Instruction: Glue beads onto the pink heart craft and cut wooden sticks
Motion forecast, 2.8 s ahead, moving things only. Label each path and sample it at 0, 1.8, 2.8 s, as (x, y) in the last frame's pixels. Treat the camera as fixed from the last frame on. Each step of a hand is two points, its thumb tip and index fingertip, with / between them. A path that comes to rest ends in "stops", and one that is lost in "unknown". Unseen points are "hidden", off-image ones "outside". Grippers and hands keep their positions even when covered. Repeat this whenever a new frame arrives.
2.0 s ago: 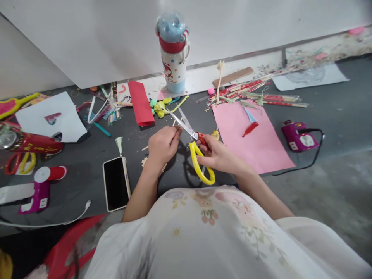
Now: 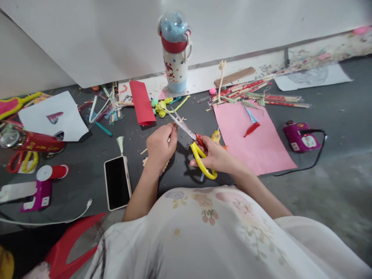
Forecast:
left hand: (175, 129)/(178, 128) (207, 156)/(212, 149) (174, 135)/(177, 137)
right hand: (191, 161)/(196, 148) (189, 152)/(192, 152) (189, 157)/(192, 143)

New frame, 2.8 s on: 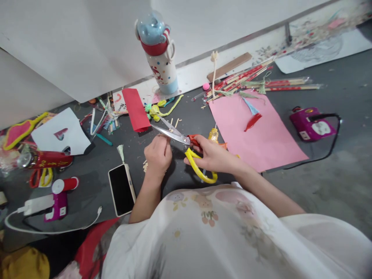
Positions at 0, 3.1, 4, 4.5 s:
short wooden stick: (170, 133) (164, 140) (170, 133) (170, 133)
right hand: (184, 161)/(188, 145) (184, 158)/(187, 153) (187, 162)/(193, 147) (186, 163)/(193, 150)

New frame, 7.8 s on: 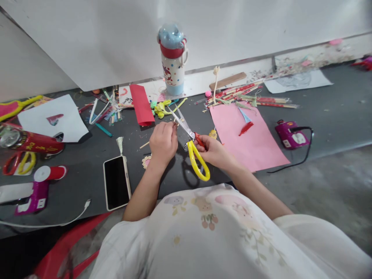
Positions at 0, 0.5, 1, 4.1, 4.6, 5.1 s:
short wooden stick: (176, 124) (176, 125) (178, 126) hidden hidden (188, 131)
left hand: (176, 128)/(177, 127) (175, 129)/(176, 128) (176, 130)/(177, 128) (216, 166)/(218, 165) (221, 166)/(219, 166) (185, 142)/(190, 133)

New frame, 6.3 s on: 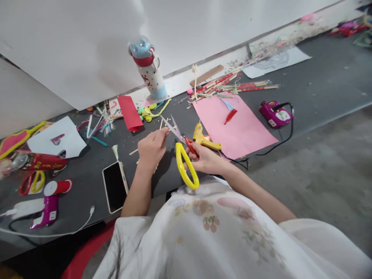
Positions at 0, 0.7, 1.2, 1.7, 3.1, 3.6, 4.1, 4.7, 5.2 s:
scissors with yellow and red handles: (181, 141) (182, 142) (181, 142) (182, 142) (175, 148) (171, 137) (172, 137) (173, 142) (177, 140)
left hand: (166, 135)/(168, 130) (162, 137)/(167, 132) (163, 138)/(168, 134) (165, 138)/(169, 132) (176, 155)/(184, 147) (183, 160)/(192, 158) (183, 159)/(190, 158) (176, 158)/(186, 149) (163, 134)/(165, 131)
right hand: (182, 166)/(187, 155) (181, 165)/(189, 155) (180, 165)/(189, 156) (183, 165)/(189, 157) (174, 157)/(179, 159) unknown

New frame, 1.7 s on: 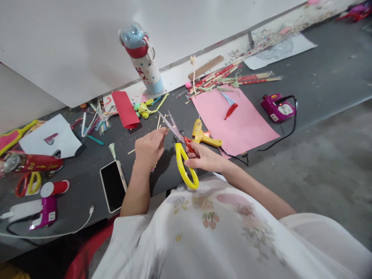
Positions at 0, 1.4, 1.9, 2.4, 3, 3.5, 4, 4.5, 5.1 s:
scissors with yellow and red handles: (180, 140) (173, 146) (169, 136) (170, 135) (171, 140) (176, 138) (180, 140) (181, 143) (181, 143)
left hand: (162, 136)/(167, 130) (175, 154)/(182, 146) (183, 159)/(192, 157) (182, 158)/(189, 157) (174, 157)/(185, 147) (161, 132)/(162, 128) (164, 135)/(168, 128) (163, 136)/(168, 132) (165, 137)/(170, 133)
right hand: (182, 164)/(189, 155) (172, 155)/(178, 158) unknown

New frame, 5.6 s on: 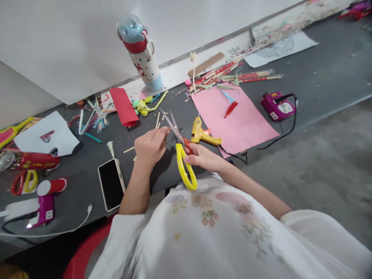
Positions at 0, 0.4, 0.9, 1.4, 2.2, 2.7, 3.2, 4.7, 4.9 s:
scissors with yellow and red handles: (181, 140) (181, 140) (180, 140) (176, 140) (171, 142) stops
short wooden stick: (170, 129) (170, 128) (168, 128) (163, 126) (161, 126) (162, 128) (161, 128) (159, 131) (159, 131)
left hand: (165, 134)/(168, 130) (166, 134)/(168, 128) (165, 133)/(167, 127) (160, 132)/(162, 126) (156, 131)/(158, 129) (157, 132)/(158, 129) (157, 132)/(157, 129) (154, 134)/(156, 136) (155, 133)/(157, 136)
right hand: (180, 159)/(190, 154) (178, 163)/(190, 154) (178, 162)/(187, 153) (176, 159)/(180, 152) (171, 160)/(176, 152) (172, 159)/(176, 152) (171, 159)/(176, 151) (171, 163)/(176, 154) (171, 161)/(177, 155)

